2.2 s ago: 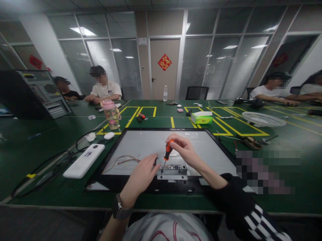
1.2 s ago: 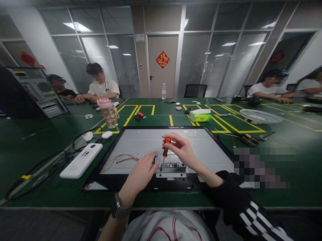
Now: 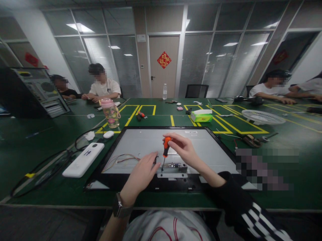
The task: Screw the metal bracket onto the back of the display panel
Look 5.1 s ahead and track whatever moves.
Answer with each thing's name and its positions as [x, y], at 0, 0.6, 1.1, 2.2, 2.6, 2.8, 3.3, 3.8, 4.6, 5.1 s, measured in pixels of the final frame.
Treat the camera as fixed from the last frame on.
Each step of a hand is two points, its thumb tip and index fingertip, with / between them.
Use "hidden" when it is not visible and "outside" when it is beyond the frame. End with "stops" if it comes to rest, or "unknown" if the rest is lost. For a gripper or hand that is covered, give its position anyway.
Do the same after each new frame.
right hand: [160, 147]/[155, 142] [160, 149]/[153, 144] [159, 149]/[155, 142] [161, 149]/[154, 146] [164, 145]/[158, 143] [164, 146]/[161, 147] [162, 146]/[155, 144] [161, 146]/[154, 142] [160, 149]/[155, 143] [162, 146]/[156, 144]

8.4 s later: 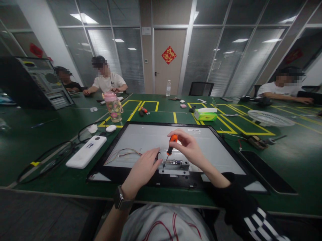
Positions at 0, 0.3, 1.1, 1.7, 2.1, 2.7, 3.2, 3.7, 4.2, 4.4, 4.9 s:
right hand: [162, 147]/[159, 142] [164, 145]/[161, 142] [167, 144]/[162, 142] [167, 144]/[162, 141] [166, 145]/[162, 143] [165, 146]/[162, 142] [166, 144]/[162, 141] [169, 140]/[162, 138] stops

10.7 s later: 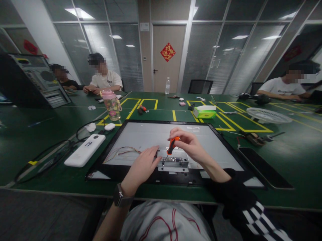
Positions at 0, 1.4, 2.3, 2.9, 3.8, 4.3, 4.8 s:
orange and black screwdriver: [171, 149] [190, 144] [189, 148] [188, 148] [190, 147] [188, 147] [189, 149]
right hand: [166, 146]/[161, 142] [181, 140]/[184, 131] [187, 141]/[183, 141] [189, 139]/[181, 142] [189, 140]/[184, 140] [190, 139]/[184, 141] [189, 141]/[185, 142]

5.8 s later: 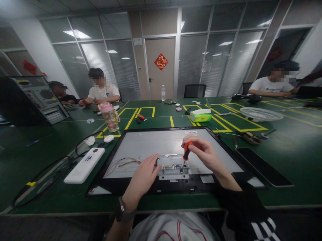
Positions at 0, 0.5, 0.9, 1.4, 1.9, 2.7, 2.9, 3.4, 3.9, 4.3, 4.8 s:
orange and black screwdriver: [186, 155] [193, 153] [192, 154] [192, 157] [192, 157] [190, 154] stops
right hand: [181, 150]/[176, 149] [188, 150]/[187, 148] [190, 151]/[186, 148] [190, 155]/[188, 152] [192, 153]/[188, 151] [184, 151]/[184, 146] [187, 150]/[183, 143] [187, 150]/[185, 141] [186, 151]/[183, 146] stops

